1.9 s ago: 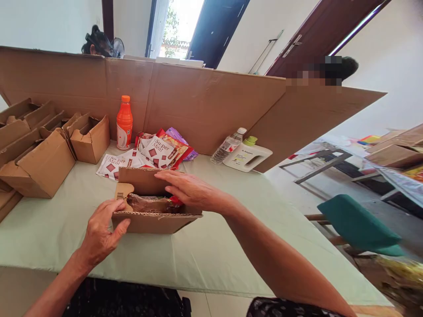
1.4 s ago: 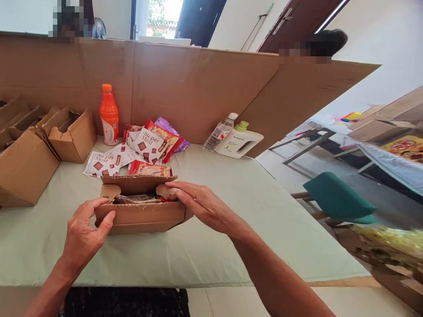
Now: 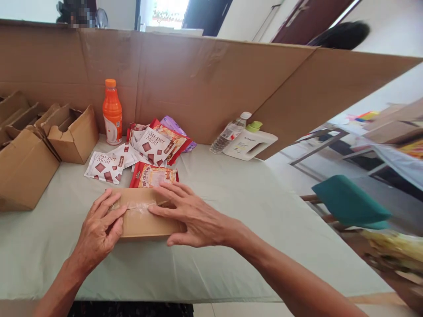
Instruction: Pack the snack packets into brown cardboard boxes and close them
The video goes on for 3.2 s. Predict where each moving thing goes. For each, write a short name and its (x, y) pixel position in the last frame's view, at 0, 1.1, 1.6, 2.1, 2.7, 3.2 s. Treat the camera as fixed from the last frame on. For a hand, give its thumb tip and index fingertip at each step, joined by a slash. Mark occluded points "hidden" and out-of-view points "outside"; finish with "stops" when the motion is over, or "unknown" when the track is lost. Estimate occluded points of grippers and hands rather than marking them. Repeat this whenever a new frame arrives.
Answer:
brown cardboard box: (147, 214) (319, 170) (286, 178) stops
brown cardboard box: (23, 172) (23, 172) (23, 172) (15, 180) (147, 232) (145, 232)
left hand: (116, 217)/(126, 208) (138, 233)/(142, 221) (118, 237)/(121, 219) outside (82, 283)/(95, 286) (104, 282)/(112, 271)
right hand: (163, 243)/(147, 210) (295, 165)/(307, 158) unknown

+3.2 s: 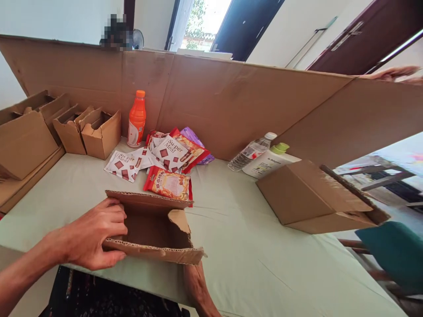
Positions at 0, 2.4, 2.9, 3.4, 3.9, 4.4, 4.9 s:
brown cardboard box: (153, 229) (150, 214) (147, 219) (129, 229) (124, 233) (146, 233) (150, 226)
red and orange snack packet: (192, 152) (186, 171) (172, 185) (153, 202) (129, 225) (140, 234) (155, 237)
left hand: (120, 247)/(127, 242) (94, 227)/(102, 221) (94, 231)/(102, 221) (101, 234)/(104, 223) (102, 234)/(106, 226) (138, 274)/(134, 241) (125, 266)/(139, 243)
right hand: (184, 244)/(173, 227) (199, 167)/(199, 164) unknown

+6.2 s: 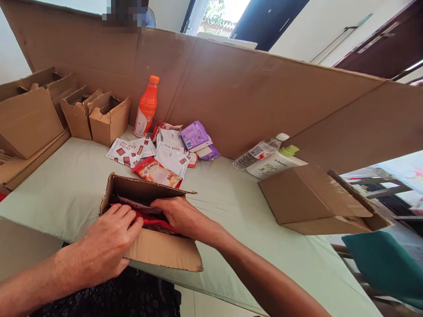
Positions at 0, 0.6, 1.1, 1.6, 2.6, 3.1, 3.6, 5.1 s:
brown cardboard box: (151, 222) (152, 222) (150, 217) (152, 221) (146, 218) (146, 219) (148, 215) (149, 203)
white Super Meal packet: (124, 152) (124, 152) (123, 155) (241, 133) (151, 200) stops
white Super Meal packet: (172, 158) (172, 158) (172, 158) (172, 158) (172, 158) (172, 159) (325, 125) (151, 195)
left hand: (125, 251)/(141, 226) (130, 255)/(148, 219) (133, 234)/(146, 219) (126, 250)/(146, 220) (116, 248)/(145, 216) (120, 243)/(148, 214) (124, 244)/(145, 217) (109, 219)/(105, 191)
right hand: (158, 213)/(149, 212) (169, 147)/(162, 151) (126, 149)/(129, 149) (218, 167)/(214, 165) (190, 159)/(183, 160) (179, 164)/(180, 158) (266, 169)/(258, 179) (179, 182)/(166, 172)

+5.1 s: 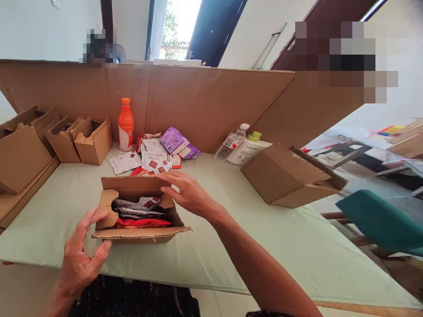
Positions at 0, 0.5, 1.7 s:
brown cardboard box: (139, 211) (140, 211) (179, 228)
left hand: (104, 235)/(96, 207) (109, 216)/(119, 204) (143, 223)/(151, 210)
right hand: (162, 186)/(150, 180) (170, 230)/(159, 208) (204, 256)/(192, 215)

